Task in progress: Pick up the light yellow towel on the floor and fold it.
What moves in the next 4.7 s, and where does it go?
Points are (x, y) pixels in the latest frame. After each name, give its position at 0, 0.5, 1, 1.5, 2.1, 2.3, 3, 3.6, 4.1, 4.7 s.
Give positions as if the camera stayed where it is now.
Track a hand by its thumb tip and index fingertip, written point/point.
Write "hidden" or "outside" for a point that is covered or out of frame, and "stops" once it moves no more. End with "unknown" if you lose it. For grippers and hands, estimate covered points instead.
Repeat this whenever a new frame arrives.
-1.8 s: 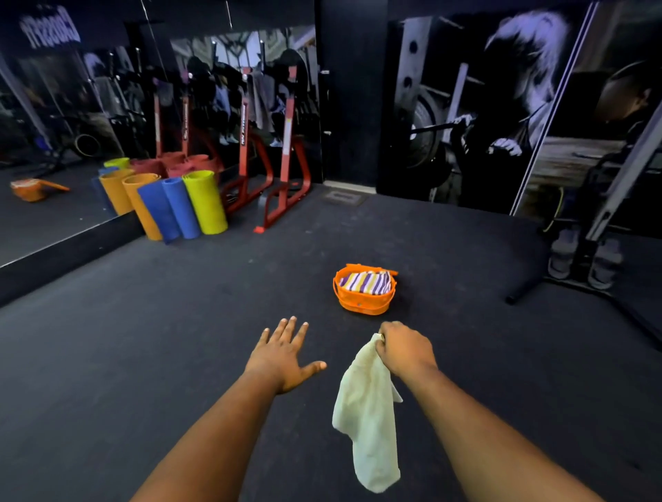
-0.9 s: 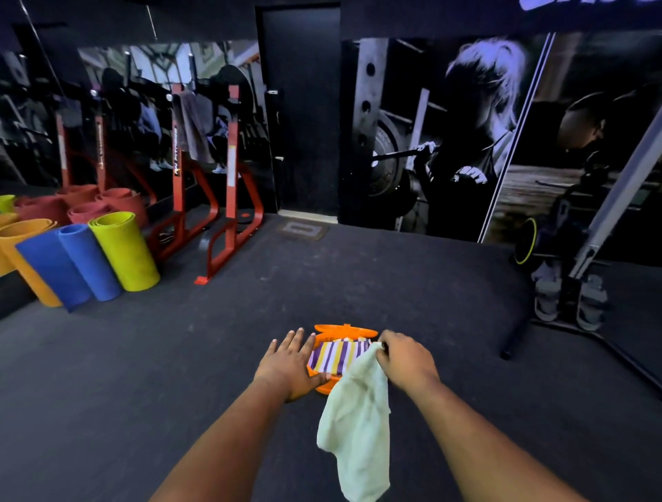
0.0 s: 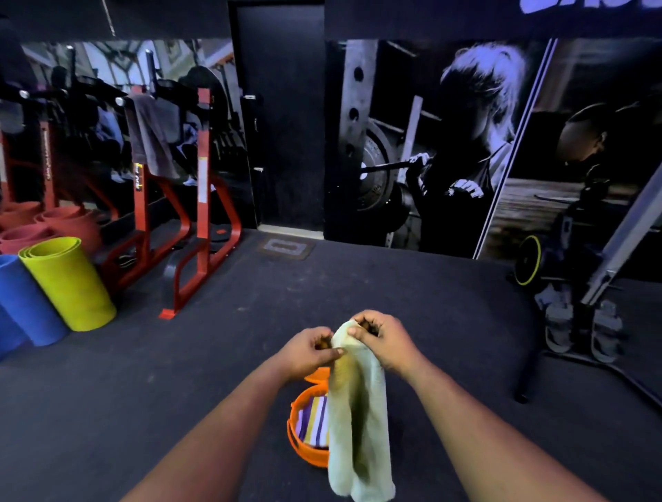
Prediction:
light yellow towel: (359, 412) (334, 366) (333, 354) (332, 367) (319, 382) (323, 378) (325, 378) (332, 357) (344, 337) (333, 336)
left hand: (343, 352)/(332, 351) (294, 326)/(285, 329) (279, 307)/(272, 313) (283, 321)/(280, 322) (329, 322)/(331, 318) (334, 322)/(331, 320) (330, 314)/(332, 312) (310, 307)/(308, 301) (312, 292)/(312, 291) (322, 331)/(324, 326)
right hand: (351, 328)/(351, 325) (400, 296)/(399, 300) (414, 297)/(414, 304) (412, 310)/(413, 315) (344, 321)/(339, 317) (342, 324)/(333, 319) (359, 327)/(350, 309) (373, 307)/(378, 306) (380, 295)/(379, 279) (368, 282)/(369, 279)

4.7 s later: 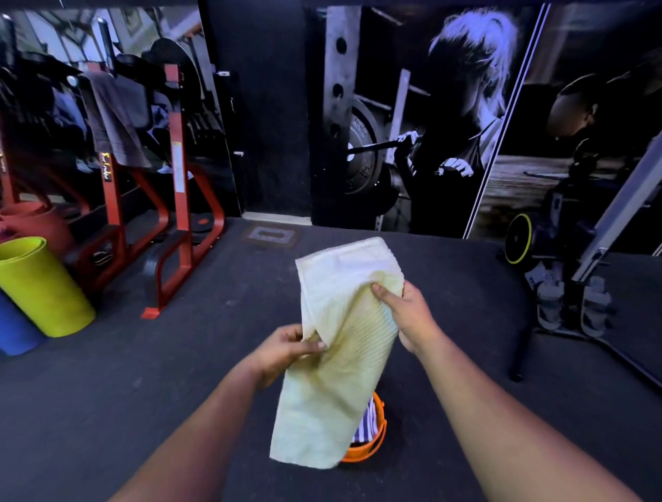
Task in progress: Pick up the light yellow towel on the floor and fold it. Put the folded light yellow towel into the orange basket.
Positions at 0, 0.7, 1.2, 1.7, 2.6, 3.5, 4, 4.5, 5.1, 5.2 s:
light yellow towel: (336, 352) (339, 365) (331, 343) (335, 332) (325, 326) (332, 386) (338, 382) (336, 410) (338, 405) (338, 405)
left hand: (324, 348)/(325, 339) (301, 307)/(293, 312) (309, 305)/(301, 287) (302, 293)/(302, 287) (301, 306)/(297, 305) (308, 374)/(319, 361) unknown
right hand: (373, 288)/(373, 283) (367, 322)/(380, 315) (383, 312)/(378, 288) (380, 292)/(377, 285) (360, 305)/(371, 298) (350, 367)/(352, 368) (356, 373)/(349, 366) (346, 429)/(348, 423) (338, 423)/(344, 408) (339, 423)/(344, 408)

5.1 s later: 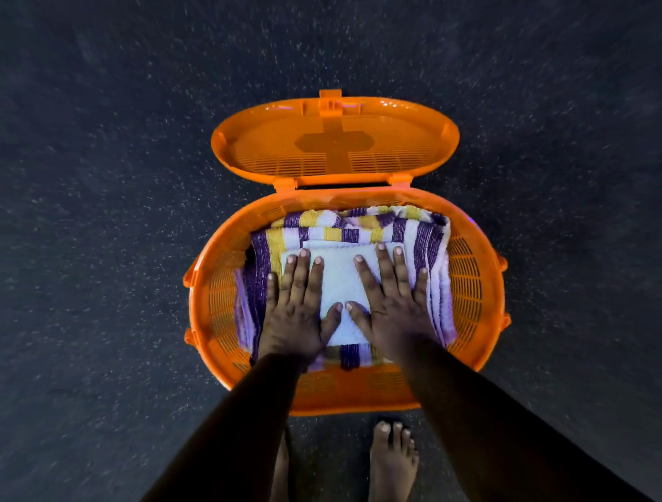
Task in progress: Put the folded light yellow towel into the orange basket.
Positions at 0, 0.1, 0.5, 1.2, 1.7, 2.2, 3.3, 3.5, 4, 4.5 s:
left hand: (336, 303)/(312, 262) (337, 304)/(313, 261) (338, 301)/(316, 258) (343, 364)/(306, 274) unknown
right hand: (353, 302)/(367, 257) (354, 301)/(367, 257) (355, 301)/(368, 257) (380, 350)/(404, 285) unknown

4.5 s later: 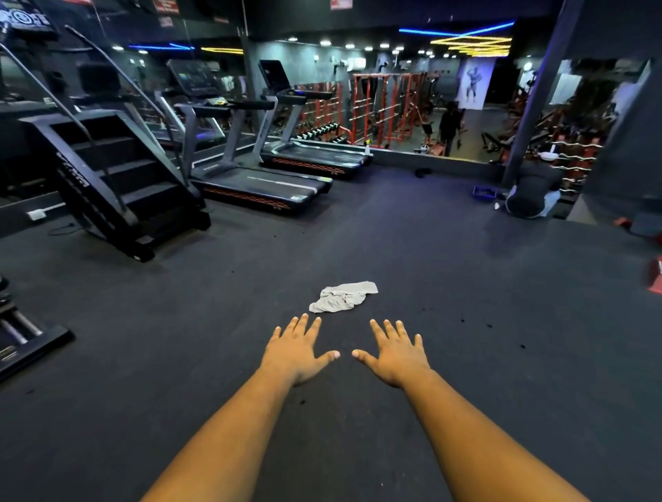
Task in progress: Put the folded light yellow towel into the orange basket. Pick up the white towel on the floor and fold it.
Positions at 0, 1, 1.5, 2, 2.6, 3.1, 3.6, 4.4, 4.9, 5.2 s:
white towel: (342, 296) (342, 296) (342, 296) (342, 296) (341, 296) (331, 267) (327, 242) (259, 341) (222, 497) outside
left hand: (337, 349)/(316, 313) (338, 249)/(327, 241) (333, 239)/(325, 237) (327, 285)/(320, 285) (331, 304)/(325, 303) (330, 270)/(322, 270) (313, 238)/(295, 242) (272, 346)/(243, 382) outside outside
right hand: (354, 348)/(376, 317) (347, 241)/(360, 241) (339, 233)/(349, 236) (337, 285)/(343, 284) (351, 301)/(350, 302) (342, 268)/(343, 270) (322, 237)/(318, 238) (233, 321)/(231, 327) outside outside

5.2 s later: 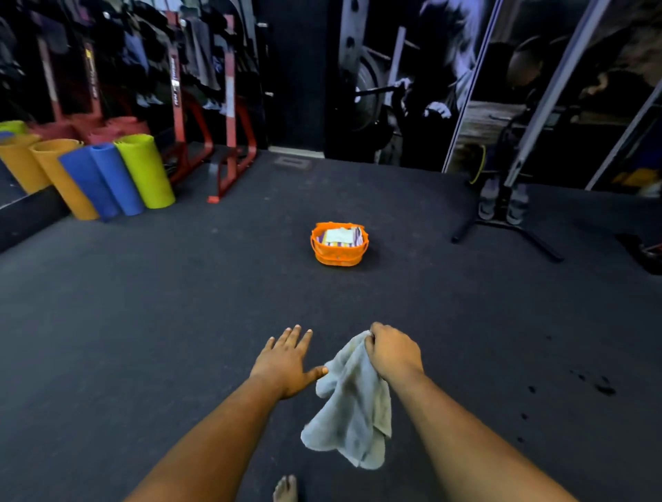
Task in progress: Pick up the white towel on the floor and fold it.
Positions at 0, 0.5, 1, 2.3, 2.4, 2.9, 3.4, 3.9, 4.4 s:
white towel: (354, 402) (333, 276) (340, 212) (334, 157) (333, 157) (332, 146) (333, 149) (331, 155) (336, 158)
left hand: (326, 365)/(308, 325) (314, 256)/(306, 234) (325, 198)/(315, 184) (327, 135)/(321, 143) (332, 128)/(329, 139) (337, 136)/(337, 138) (328, 119)/(331, 125) (328, 145)/(324, 140) (322, 135)/(318, 140)
right hand: (369, 332)/(374, 339) (354, 239)/(357, 246) (349, 185)/(352, 190) (359, 136)/(363, 136) (350, 141)/(355, 137) (348, 133)/(348, 133) (342, 147)/(342, 147) (348, 144)/(353, 146) (367, 159)/(368, 161)

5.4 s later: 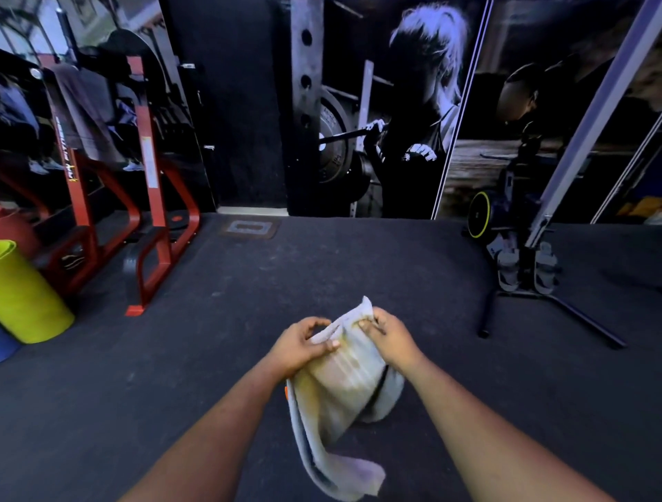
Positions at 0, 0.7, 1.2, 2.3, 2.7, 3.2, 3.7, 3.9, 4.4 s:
white towel: (339, 388) (331, 388) (319, 389) (329, 392) (340, 386) (333, 380) (313, 374) (317, 368) (320, 371)
left hand: (341, 343)/(333, 333) (257, 310)/(257, 312) (270, 318)/(257, 334) (307, 317)/(308, 319) (336, 320)/(341, 329) (295, 307)/(300, 316) (281, 297)/(283, 312) (285, 291)/(283, 309) (285, 288)/(291, 300)
right hand: (359, 323)/(357, 325) (391, 352)/(411, 365) (407, 333)/(423, 348) (353, 333)/(358, 334) (339, 319)/(345, 326) (361, 340)/(385, 348) (358, 340)/(371, 334) (370, 340)/(365, 333) (367, 342)/(361, 338)

